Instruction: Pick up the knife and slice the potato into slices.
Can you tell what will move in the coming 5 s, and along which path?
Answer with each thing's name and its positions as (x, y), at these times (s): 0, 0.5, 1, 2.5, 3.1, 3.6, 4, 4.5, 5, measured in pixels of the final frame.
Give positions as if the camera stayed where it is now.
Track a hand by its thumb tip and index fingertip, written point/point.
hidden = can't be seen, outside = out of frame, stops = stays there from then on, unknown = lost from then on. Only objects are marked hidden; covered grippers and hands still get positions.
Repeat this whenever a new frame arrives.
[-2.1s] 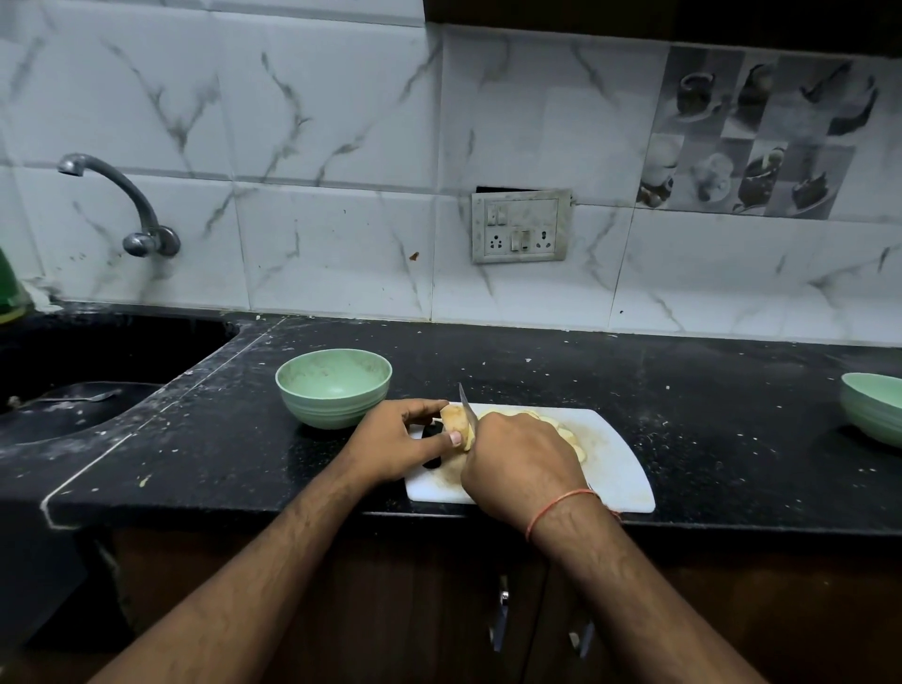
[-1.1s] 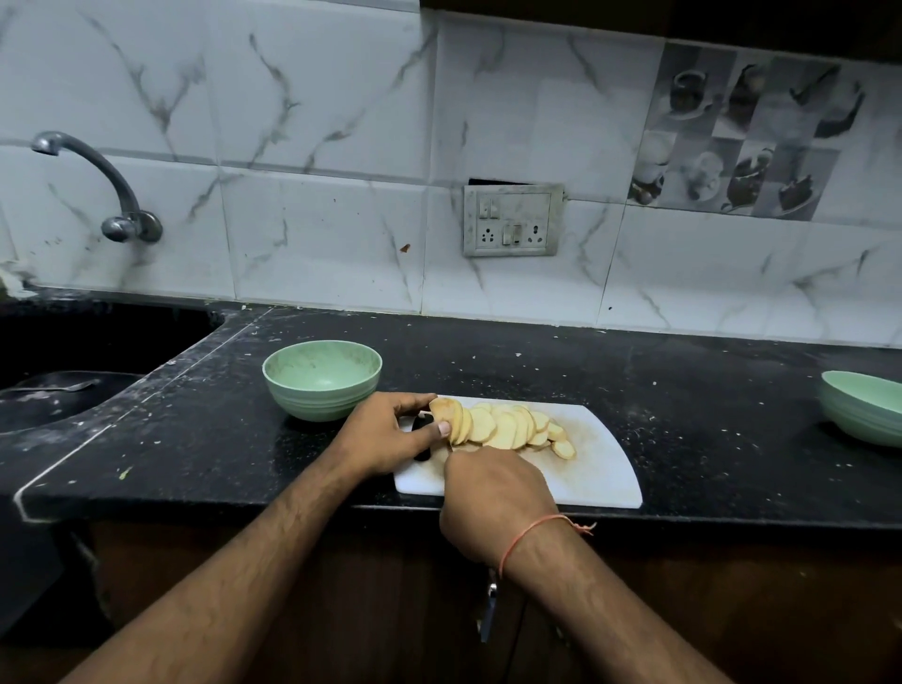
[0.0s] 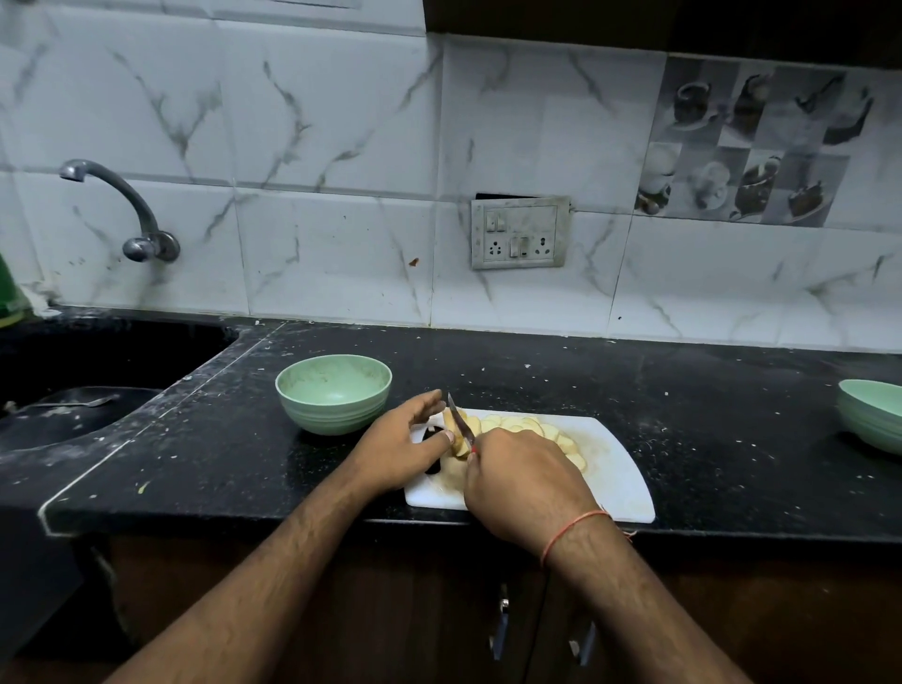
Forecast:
knife with red handle: (461, 424) (473, 423) (470, 420) (469, 459) (481, 420) (470, 423) (471, 424) (469, 430) (467, 436)
left hand: (450, 439)/(442, 395) (453, 427)/(452, 402) (449, 422)/(451, 407) (456, 454)/(451, 406) (460, 454)/(451, 410) (461, 453)/(454, 414) stops
right hand: (475, 452)/(478, 466) (483, 446)/(488, 461) (483, 448)/(483, 456) (481, 476)/(482, 478) (495, 443)/(492, 450) (487, 449)/(486, 451) (483, 449)/(484, 447) (485, 461)/(481, 456) (484, 470)/(477, 458)

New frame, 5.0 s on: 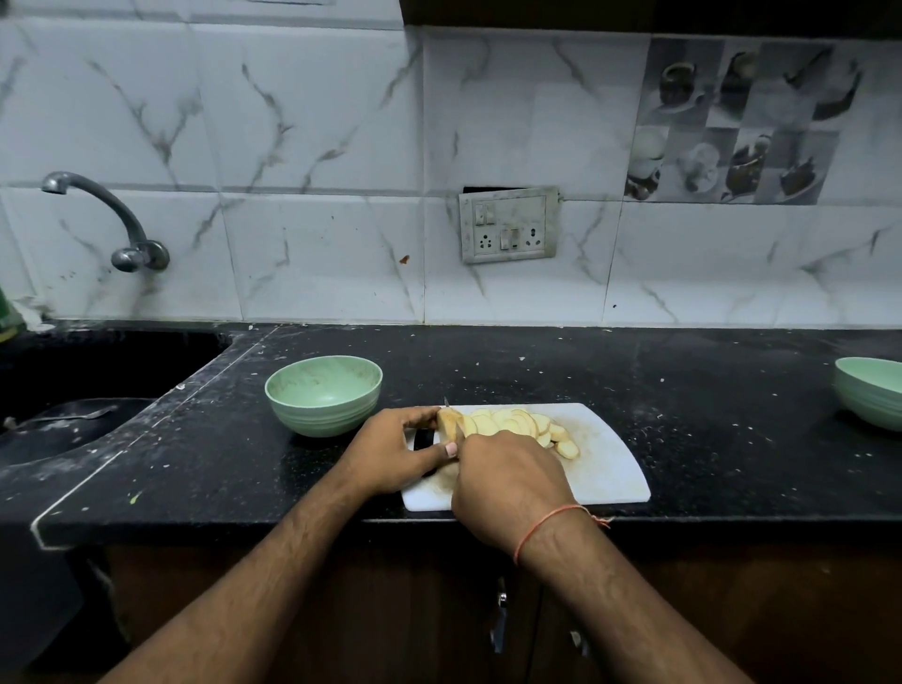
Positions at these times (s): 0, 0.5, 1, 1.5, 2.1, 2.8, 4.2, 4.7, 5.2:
knife with red handle: (457, 432) (452, 429) (434, 438) hidden hidden (436, 460) (460, 461) (494, 455) (498, 461)
potato chunk: (448, 424) (447, 424) (443, 423) (439, 426) (439, 428) (439, 430) (429, 442) (421, 437) (428, 432)
left hand: (454, 447)/(452, 413) (447, 442)/(440, 403) (426, 435)/(440, 376) (432, 437)/(443, 377) (420, 433)/(427, 370) (413, 436)/(421, 375) (421, 428)/(430, 402) (432, 434)/(431, 405) (431, 445)/(431, 387)
right hand: (474, 465)/(468, 453) (474, 462)/(467, 450) (459, 465)/(454, 454) (448, 468)/(446, 451) (461, 472)/(454, 460) (465, 482)/(458, 457) (489, 488)/(481, 476) (525, 485)/(514, 477) (517, 482)/(522, 486)

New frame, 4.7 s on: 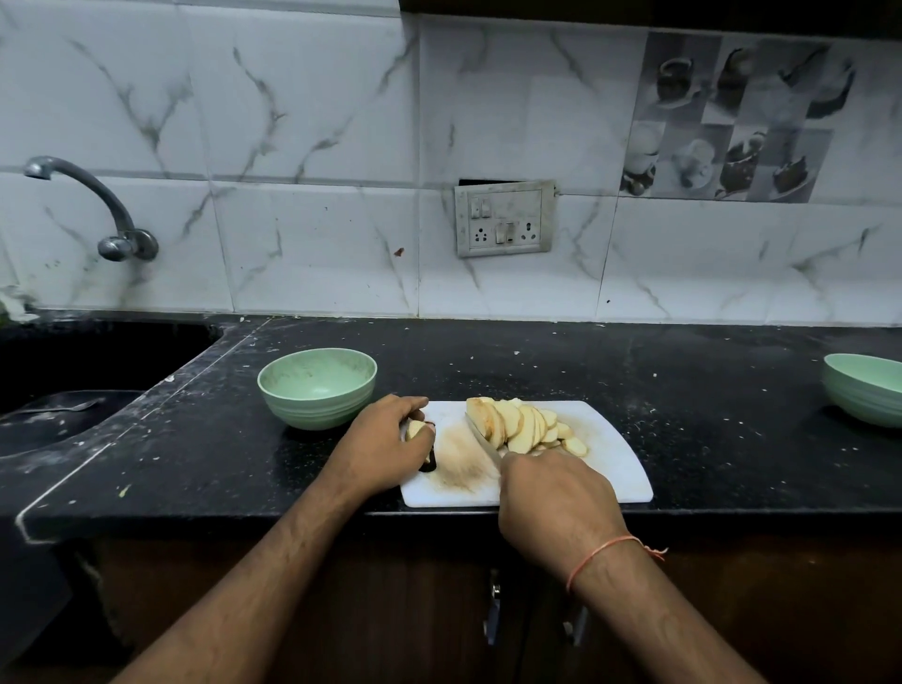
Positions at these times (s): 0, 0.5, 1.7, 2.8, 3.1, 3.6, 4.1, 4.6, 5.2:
knife with red handle: (489, 448) (494, 455) (508, 450) (523, 458) (510, 446) (525, 447) (505, 449) (480, 449) (480, 472)
potato chunk: (416, 430) (423, 425) (439, 440) (463, 442) stops
pile of potato slices: (519, 426) (520, 426) (529, 424) (548, 422) stops
left hand: (427, 427)/(426, 398) (426, 438)/(426, 380) (440, 446)/(448, 427) (459, 438)/(458, 417) (467, 458)/(459, 423) (471, 460)/(460, 427) (464, 453)/(457, 427) stops
right hand: (521, 478)/(509, 470) (512, 475)/(517, 479) (528, 470)/(531, 485) (540, 472)/(541, 475) (530, 460)/(512, 441) (543, 459)/(545, 464) (522, 465)/(528, 484) (491, 468)/(495, 486) (485, 494)/(488, 496)

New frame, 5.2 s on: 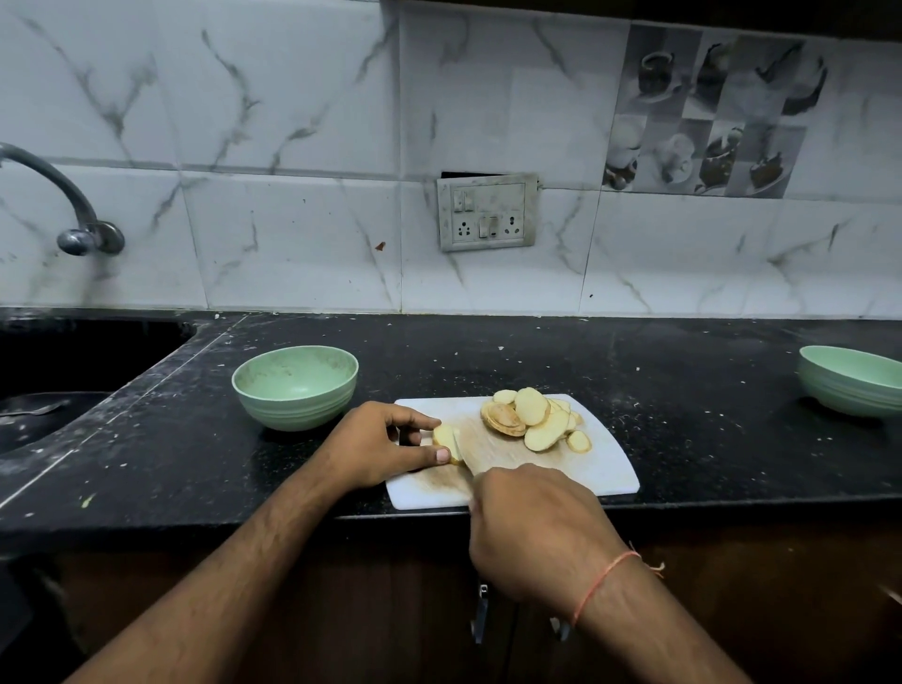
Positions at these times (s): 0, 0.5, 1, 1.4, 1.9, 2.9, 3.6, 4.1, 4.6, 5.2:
knife with red handle: (467, 472) (469, 445) (452, 442) (468, 476) (455, 441) (488, 463) (508, 462) (501, 469) (488, 445) (475, 462)
left hand: (448, 455)/(442, 426) (447, 455)/(438, 428) (448, 454)/(438, 429) (449, 456)/(440, 427) (440, 454)/(435, 433) (444, 452)/(437, 427) (452, 456)/(464, 417) (450, 447)/(448, 422) stops
right hand: (472, 495)/(475, 496) (486, 460)/(488, 477) (460, 463)/(463, 474) (488, 492)/(494, 505) (471, 457)/(475, 472) (507, 476)/(526, 508) (523, 475)/(526, 484) (512, 483)/(514, 493) (502, 460)/(507, 475) (491, 485)/(487, 475)

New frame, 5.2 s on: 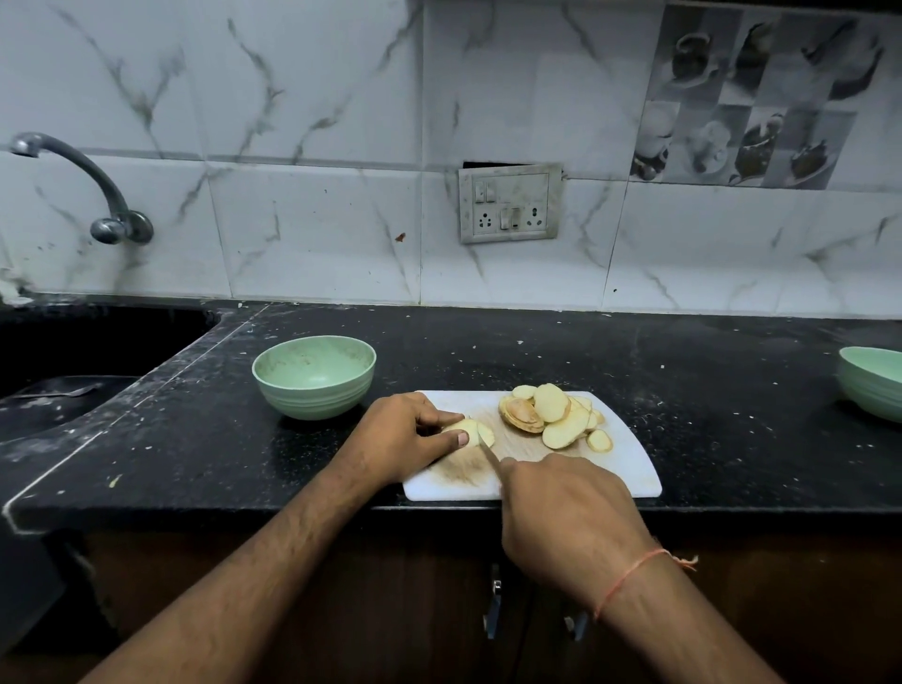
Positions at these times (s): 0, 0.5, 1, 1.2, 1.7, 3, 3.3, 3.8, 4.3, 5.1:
knife with red handle: (492, 457) (484, 433) (483, 458) (495, 453) (461, 418) (460, 463) (483, 455) (457, 435) (463, 469) (527, 379)
left hand: (465, 434)/(463, 414) (462, 439)/(457, 427) (464, 439)/(457, 427) (461, 432)/(458, 432) (454, 439)/(453, 432) (448, 431)/(449, 431) (443, 425)/(442, 447) (442, 450)/(448, 430) (443, 446)/(444, 432) (455, 429)/(457, 408)
right hand: (508, 481)/(504, 471) (500, 452)/(500, 460) (498, 490)/(497, 482) (511, 477)/(514, 482) (472, 449)/(470, 442) (468, 502)/(468, 490) (497, 479)/(501, 483) (470, 458)/(468, 462) (476, 501)/(479, 498) (549, 399)/(529, 379)

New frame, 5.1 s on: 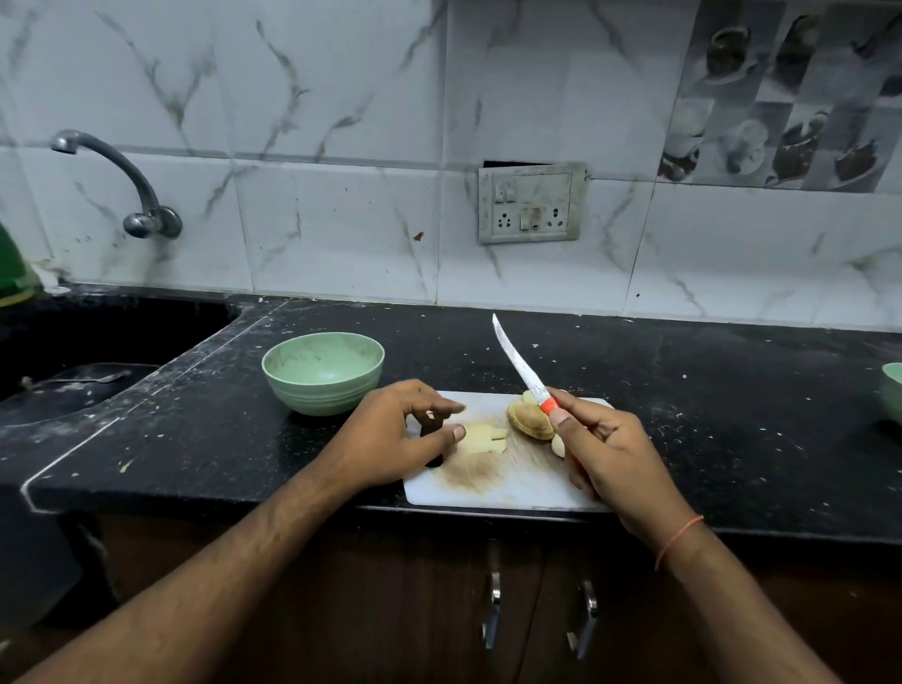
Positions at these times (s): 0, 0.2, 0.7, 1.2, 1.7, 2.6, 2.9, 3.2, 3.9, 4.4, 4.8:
knife with red handle: (534, 384) (539, 383) (548, 380) (552, 379) (552, 378) (554, 379) (557, 380) (556, 379) (559, 377) (562, 377) (516, 401)
potato chunk: (482, 437) (481, 438) (491, 427) (490, 435) (490, 435) (497, 426) stops
single potato slice: hidden hidden hidden hidden hidden hidden hidden (536, 418) (537, 417) (523, 388) (431, 386)
left hand: (459, 432)/(462, 410) (483, 459)/(492, 421) (489, 437)/(495, 422) (487, 407)/(506, 391) (464, 445)/(486, 412) (503, 421)/(507, 405) (475, 387)/(500, 385) (469, 394)/(501, 390) (537, 436)/(542, 407) (522, 372)/(514, 390) (418, 378)/(435, 384)
right hand: (556, 406)/(536, 384) (561, 404)/(541, 384) (570, 401)/(550, 382) (573, 397)/(553, 380) (572, 395)/(554, 379) (573, 394)/(554, 380) (575, 393)/(556, 379) (574, 393)/(556, 379) (577, 393)/(556, 380) (577, 393)/(559, 380) (536, 419)/(514, 406)

